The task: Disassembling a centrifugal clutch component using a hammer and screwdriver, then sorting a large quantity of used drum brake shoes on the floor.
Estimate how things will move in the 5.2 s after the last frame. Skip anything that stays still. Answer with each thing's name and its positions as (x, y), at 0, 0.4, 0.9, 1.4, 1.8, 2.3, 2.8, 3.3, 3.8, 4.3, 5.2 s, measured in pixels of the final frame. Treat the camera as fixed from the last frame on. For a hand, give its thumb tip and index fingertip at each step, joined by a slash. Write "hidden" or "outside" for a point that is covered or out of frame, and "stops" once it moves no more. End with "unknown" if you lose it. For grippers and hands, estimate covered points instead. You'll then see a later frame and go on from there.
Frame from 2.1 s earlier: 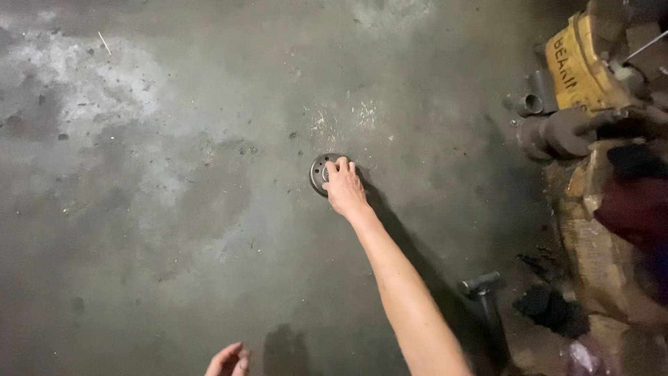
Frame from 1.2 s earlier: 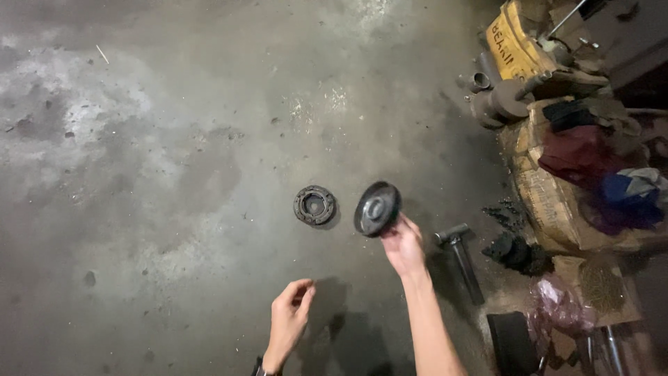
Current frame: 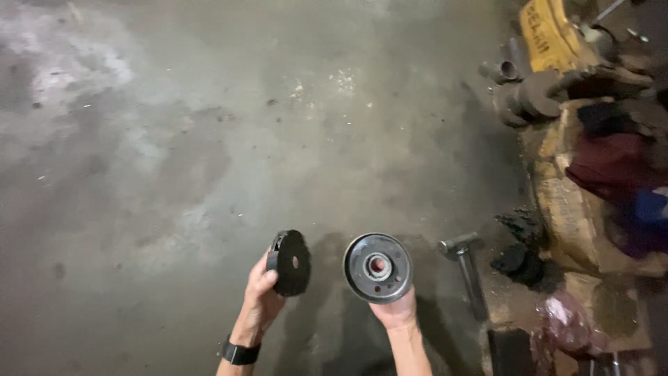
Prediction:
round metal clutch drum with holes: (378, 267) (379, 269) (359, 240) (355, 216) (355, 216) (355, 216) (355, 216) (355, 216) (355, 216) (355, 216) hidden
dark clutch shoe assembly: (289, 263) (284, 297) (310, 279) (335, 270) (319, 274) (319, 274) (319, 274) (319, 274) hidden hidden hidden
left hand: (282, 277)/(284, 242) (235, 294)/(302, 264) (304, 301)/(306, 254) (347, 291)/(331, 246) (330, 307)/(318, 286) (262, 357)/(262, 347) (255, 327)/(254, 317) (314, 333)/(316, 320) unknown
right hand: (397, 265)/(386, 258) (394, 266)/(380, 256) (360, 236)/(370, 231) (375, 204)/(385, 190) (401, 182)/(401, 180) (285, 260)/(280, 241) (299, 255)/(302, 234) (356, 356)/(358, 349) (427, 312)/(424, 303) outside unknown

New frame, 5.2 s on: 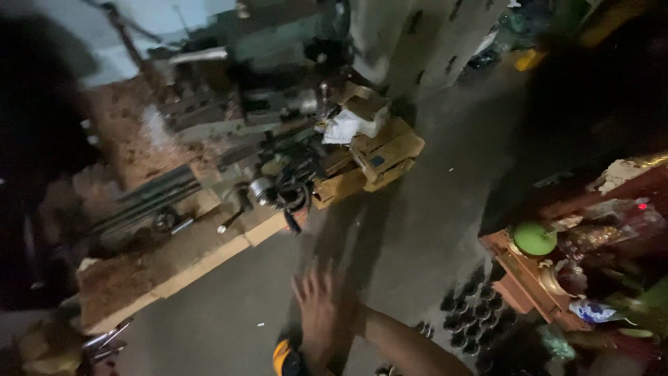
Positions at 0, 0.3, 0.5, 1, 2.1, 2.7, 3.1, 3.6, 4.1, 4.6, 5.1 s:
screwdriver with thick black handle: hidden hidden hidden hidden (234, 172) (259, 217) (265, 241) (275, 264) (281, 279) (284, 278) (292, 270)
left hand: (341, 301)/(328, 273) (311, 296)/(295, 272) (307, 297)/(296, 287) (295, 270)/(287, 264) (268, 227)/(265, 226) (249, 216)/(255, 210) (257, 235)/(260, 233) (266, 259)/(268, 256) (269, 279)/(275, 270) (276, 277)/(280, 267) (288, 264)/(290, 262)
right hand: (310, 316)/(299, 284) (340, 280)/(346, 281) (345, 259)/(351, 260) (274, 211)/(267, 200) (232, 179)/(232, 169) (270, 207)/(263, 204) (244, 182)/(245, 179) (245, 172)/(246, 170) (234, 163)/(249, 162) (234, 164)/(245, 159) (227, 153)/(225, 152)

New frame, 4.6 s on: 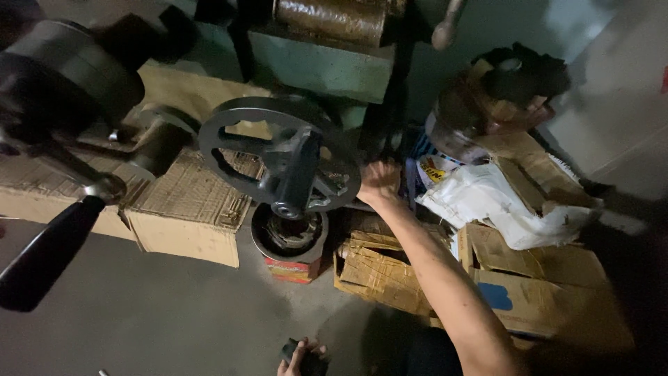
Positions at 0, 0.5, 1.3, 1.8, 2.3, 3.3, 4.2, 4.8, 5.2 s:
screwdriver with thick black handle: (305, 358) (320, 361) outside outside outside outside outside outside outside
left hand: (297, 348)/(310, 338) (321, 347)/(326, 343) outside outside outside outside outside outside outside
right hand: (348, 173)/(367, 176) (346, 154)/(346, 151) (465, 320)/(469, 294) unknown

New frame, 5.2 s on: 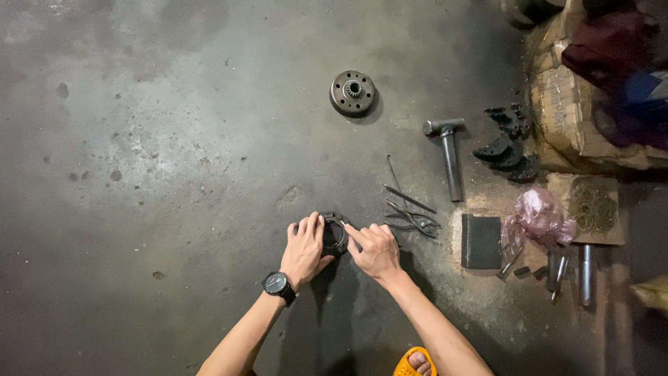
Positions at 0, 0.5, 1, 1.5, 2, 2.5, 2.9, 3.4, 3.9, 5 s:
left hand: (330, 260)/(320, 217) (340, 264)/(321, 223) (332, 237)/(323, 220) (330, 225)/(331, 220) (331, 221)/(334, 217) (328, 229)/(330, 221) (301, 188)/(298, 187) (340, 249)/(316, 205) (331, 253)/(317, 206) (330, 217)/(333, 213)
right hand: (350, 238)/(347, 225) (348, 236)/(345, 224) (349, 242)/(343, 225) (348, 238)/(345, 229) (352, 224)/(345, 225) (362, 222)/(361, 221) (364, 224)/(362, 221) (362, 221)/(362, 217) (345, 224)/(342, 212) (348, 228)/(344, 220)

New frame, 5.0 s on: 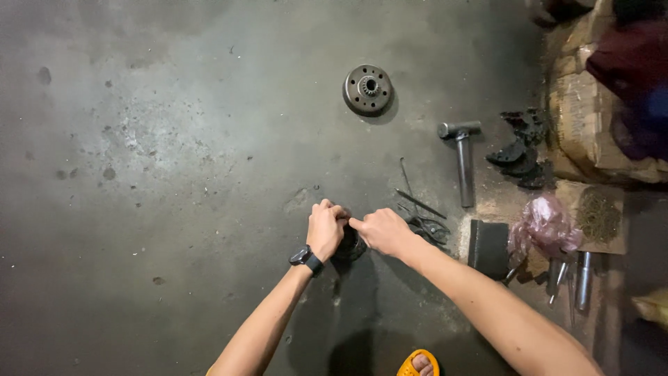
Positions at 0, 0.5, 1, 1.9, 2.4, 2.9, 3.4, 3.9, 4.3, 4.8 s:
dark clutch shoe assembly: (349, 239) (347, 234) (345, 232) (346, 235) (338, 231) (337, 229) (338, 233) (339, 242) (340, 240) (340, 232)
screwdriver with thick black handle: hidden hidden hidden hidden (375, 234) hidden hidden hidden hidden (398, 245)
left hand: (343, 220)/(347, 216) (343, 216)/(346, 212) (340, 221)/(342, 213) (335, 235)/(345, 199) (338, 257)/(328, 207) (339, 256)/(330, 207) (349, 254)/(330, 211) (333, 219)/(335, 215) stops
right hand: (361, 231)/(357, 223) (355, 219)/(351, 220) (375, 230)/(373, 229) (379, 232)/(374, 229) (367, 233)/(368, 223) (351, 228)/(349, 216) (349, 228)/(347, 215) (352, 232)/(350, 226) (349, 223)/(347, 227) (383, 247)/(396, 228)

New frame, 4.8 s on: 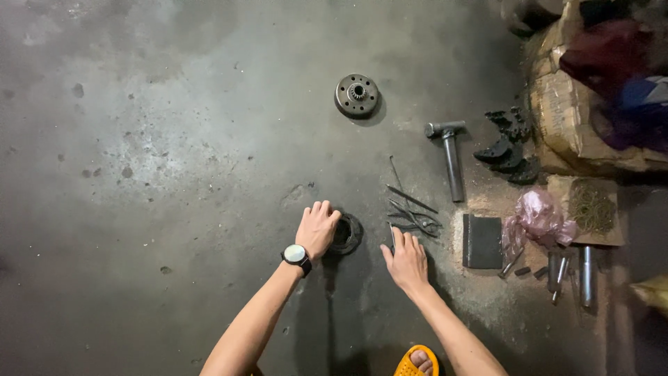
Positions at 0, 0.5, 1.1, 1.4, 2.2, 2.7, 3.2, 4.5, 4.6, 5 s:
dark clutch shoe assembly: (341, 233) (340, 237) (350, 239) (350, 240) (343, 226) (341, 243) (337, 247) (334, 239) (336, 239) (334, 232)
screwdriver with thick black handle: (397, 243) (426, 264) stops
steel hammer: (452, 158) (452, 158) (468, 160) (466, 160) (370, 246) (387, 227) (387, 228) (450, 177) stops
thin metal retaining ring with three tabs: hidden hidden hidden hidden hidden (344, 238) (320, 198) (323, 186) stops
left hand: (334, 222)/(335, 217) (300, 191)/(300, 190) (352, 264)/(340, 218) (351, 266)/(338, 219) (350, 249)/(333, 203) (341, 246)/(320, 211) (308, 195)/(307, 192) (321, 245)/(308, 219) (320, 244)/(310, 222) (325, 241)/(318, 227)
right hand: (383, 246)/(395, 228) (380, 243)/(391, 230) (460, 189)/(476, 175) (459, 179)/(473, 176) (370, 274)/(373, 239) (384, 248)/(393, 220) (385, 251)/(394, 222) (438, 197)/(446, 177) (407, 202)/(410, 191) (346, 236)/(351, 222)

